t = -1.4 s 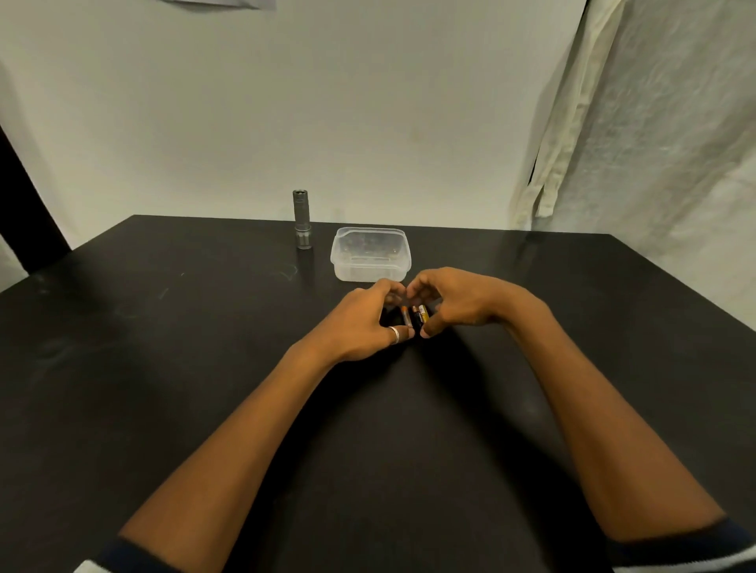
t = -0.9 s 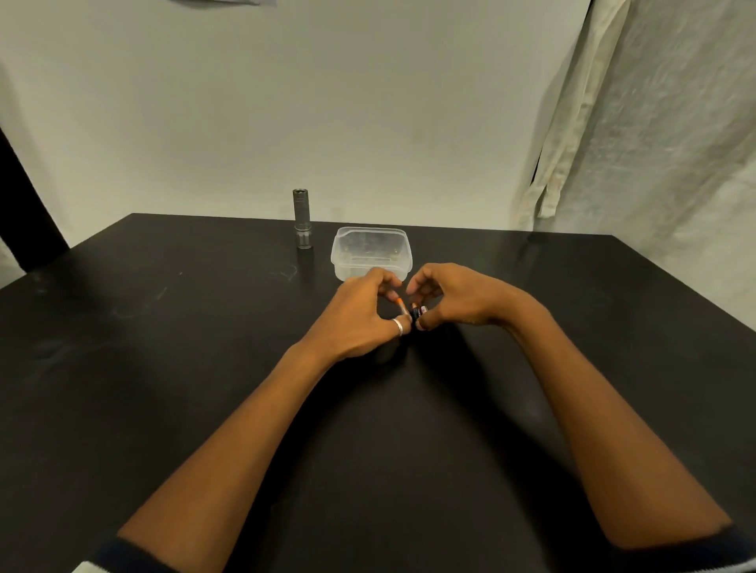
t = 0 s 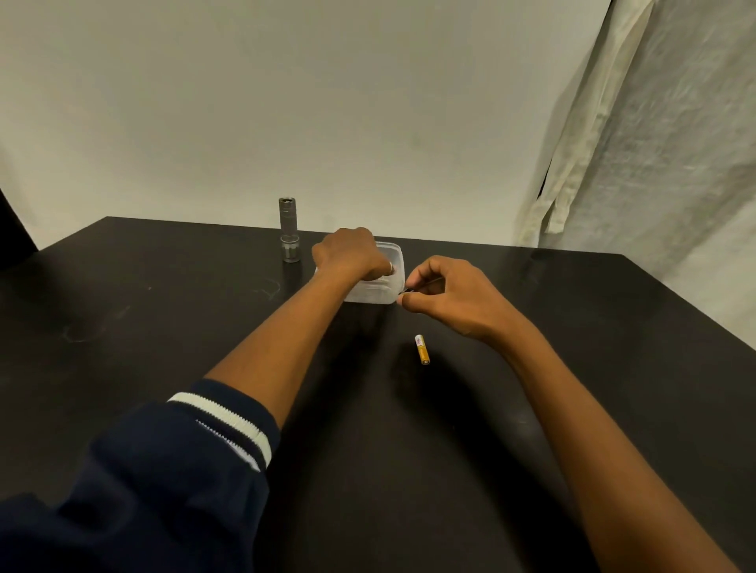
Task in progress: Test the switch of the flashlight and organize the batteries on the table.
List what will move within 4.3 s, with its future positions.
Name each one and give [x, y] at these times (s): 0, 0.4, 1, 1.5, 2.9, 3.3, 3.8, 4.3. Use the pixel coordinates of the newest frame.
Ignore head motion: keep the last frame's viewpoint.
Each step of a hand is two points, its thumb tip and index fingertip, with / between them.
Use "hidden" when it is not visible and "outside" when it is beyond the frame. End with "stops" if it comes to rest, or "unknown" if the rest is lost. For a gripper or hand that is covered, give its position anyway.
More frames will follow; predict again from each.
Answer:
orange and silver battery: [367, 292] [354, 272] stops
black and orange battery: [404, 291] hidden hidden hidden hidden [366, 273] stops
left hand: [388, 265]/[363, 254] [326, 258]/[322, 247] [325, 268]/[324, 252] [325, 267]/[324, 250] [328, 270]/[328, 253] [330, 269]/[328, 255] stops
right hand: [400, 298]/[408, 288] [373, 254]/[395, 268] [373, 271]/[373, 263] [370, 275]/[357, 263] [363, 272]/[359, 264] [387, 264]/[382, 263] [415, 343]/[416, 343] [370, 263]/[363, 262]

